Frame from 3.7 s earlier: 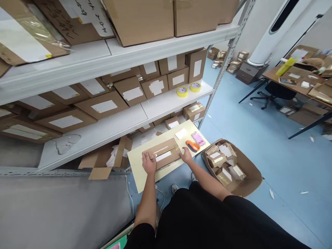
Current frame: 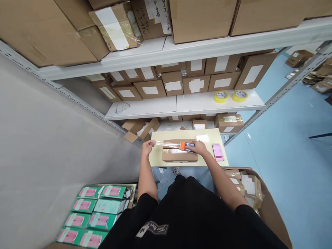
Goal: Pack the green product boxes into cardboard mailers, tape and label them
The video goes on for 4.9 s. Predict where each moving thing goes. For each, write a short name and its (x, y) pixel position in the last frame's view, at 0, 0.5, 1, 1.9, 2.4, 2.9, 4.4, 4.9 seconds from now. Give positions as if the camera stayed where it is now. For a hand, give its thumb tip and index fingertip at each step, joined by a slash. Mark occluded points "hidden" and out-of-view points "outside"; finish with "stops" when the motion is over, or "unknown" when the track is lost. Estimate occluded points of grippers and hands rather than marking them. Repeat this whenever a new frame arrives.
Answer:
brown cardboard mailer box: (179, 152) (179, 152) (179, 152) (179, 149) (163, 150) (145, 152) (180, 145) (164, 146)
orange and blue tape dispenser: (186, 146) (184, 148) (183, 147) (211, 147) (188, 147) (151, 146) (206, 150) (169, 143)
left hand: (155, 143)/(156, 143) (159, 149)/(160, 150) unknown
right hand: (186, 147)/(192, 148) (182, 148)/(189, 147) (181, 147)/(189, 146) (208, 147)/(215, 144) (185, 146)/(195, 148) (147, 146)/(157, 143) (203, 150)/(213, 154) (166, 142)/(174, 144)

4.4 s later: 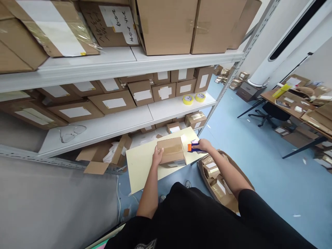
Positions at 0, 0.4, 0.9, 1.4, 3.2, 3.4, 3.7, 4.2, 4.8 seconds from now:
brown cardboard mailer box: (171, 151) (155, 158) (158, 162) (172, 157) (148, 162) (147, 162) (146, 162) (147, 159) (151, 155)
orange and blue tape dispenser: (193, 147) (159, 154) (157, 158) (192, 154) (175, 148) (178, 150) (171, 159) (184, 151) (186, 152)
left hand: (163, 149)/(158, 146) (135, 156)/(136, 155) (145, 160)/(144, 160) (159, 156)/(157, 157) (136, 158)/(137, 157) (136, 157)/(137, 156) (135, 158)/(135, 158) (135, 157)/(137, 158) (140, 159)/(139, 154)
right hand: (192, 147)/(199, 148) (155, 154)/(163, 153) (154, 160)/(159, 156) (192, 154)/(195, 152) (172, 148)/(177, 146) (174, 149)/(179, 147) (168, 159)/(170, 158) (180, 152)/(180, 153) (166, 149)/(164, 150)

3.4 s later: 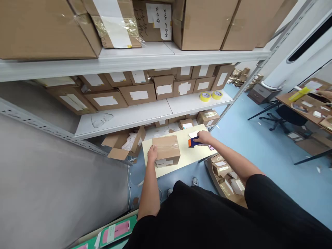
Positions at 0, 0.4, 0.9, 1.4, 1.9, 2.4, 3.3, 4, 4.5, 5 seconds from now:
brown cardboard mailer box: (166, 151) (165, 150) (165, 149) (172, 144) (173, 144) (179, 137) stops
orange and blue tape dispenser: (193, 142) (184, 151) (197, 146) (199, 148) stops
white adhesive label: (193, 134) (193, 134) (193, 134) (193, 134) (193, 134) (193, 134) (194, 133) (202, 128) (207, 124) (199, 129)
left hand: (156, 145)/(155, 145) (154, 146)/(154, 146) (155, 145)/(155, 146) (161, 147)/(159, 143) (167, 155)/(166, 154) (174, 150)/(170, 148) (193, 132)/(190, 131) (200, 128)/(197, 129) (201, 124)/(198, 125) (200, 130)/(196, 133)
right hand: (193, 140)/(197, 138) (184, 151)/(186, 150) (195, 145)/(194, 146) (185, 139)/(182, 140) (185, 150)/(183, 152) (191, 144)/(190, 143) (199, 138)/(195, 134) (208, 125)/(208, 127) (214, 121)/(213, 123) (202, 126)/(198, 122)

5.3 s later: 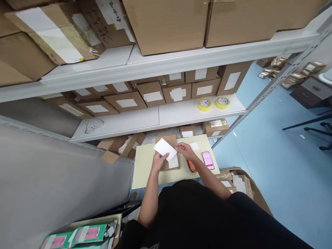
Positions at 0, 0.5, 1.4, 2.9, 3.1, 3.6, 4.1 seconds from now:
white adhesive label: (165, 149) (164, 148) (170, 148) (174, 157) (175, 157) (177, 157) (178, 159)
left hand: (170, 154)/(169, 152) (168, 153)/(168, 151) (170, 152)/(164, 146) (179, 157)/(181, 154) (180, 157)/(183, 154) (181, 157)/(184, 154) (182, 158)/(185, 155)
right hand: (176, 149)/(175, 147) (177, 154)/(177, 155) (179, 155)/(179, 157) (179, 155)/(179, 157) (180, 155)/(180, 157) (183, 156)/(182, 156) (183, 157)/(183, 158)

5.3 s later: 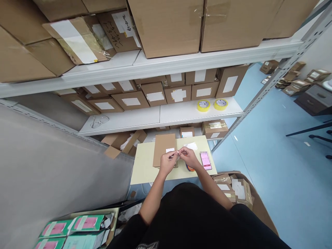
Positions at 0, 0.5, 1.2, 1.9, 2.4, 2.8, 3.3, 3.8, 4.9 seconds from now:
white adhesive label: (174, 154) (174, 152) (149, 139) (97, 160) (107, 154) (148, 148) (160, 156) (165, 157) (167, 157)
label backing paper: hidden (178, 153) (176, 142) (120, 146) hidden hidden hidden hidden hidden
left hand: (177, 153)/(179, 152) (176, 151)/(177, 152) (143, 141)/(145, 143) (90, 164)/(97, 163) (107, 162)/(110, 162) (142, 157)/(143, 155) (155, 160)/(153, 161) (159, 162)/(158, 162) (162, 160)/(165, 154)
right hand: (178, 154)/(179, 155) (179, 153)/(181, 153) (180, 144)/(182, 147) (120, 144)/(123, 144) (115, 154)/(117, 158) (147, 153)/(149, 155) (161, 160)/(166, 155) (166, 162)/(168, 160) (169, 167)/(169, 163)

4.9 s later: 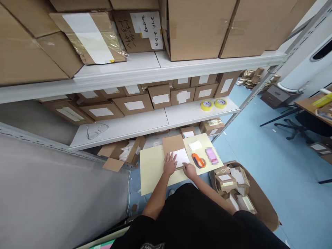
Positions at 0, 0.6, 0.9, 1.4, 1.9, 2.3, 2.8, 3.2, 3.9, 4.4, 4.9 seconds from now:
brown cardboard mailer box: (175, 151) (167, 154) (164, 153) (172, 149) (221, 154) (262, 192) (260, 203) (258, 214) stops
white adhesive label: (180, 158) (162, 162) (151, 163) hidden hidden hidden hidden hidden hidden hidden hidden
left hand: (176, 162)/(177, 155) (157, 163)/(154, 157) unknown
right hand: (185, 167)/(182, 163) (176, 161)/(176, 158) (169, 164)/(173, 157) (180, 166)/(184, 156) (240, 183)/(248, 177) (303, 233)/(314, 233) unknown

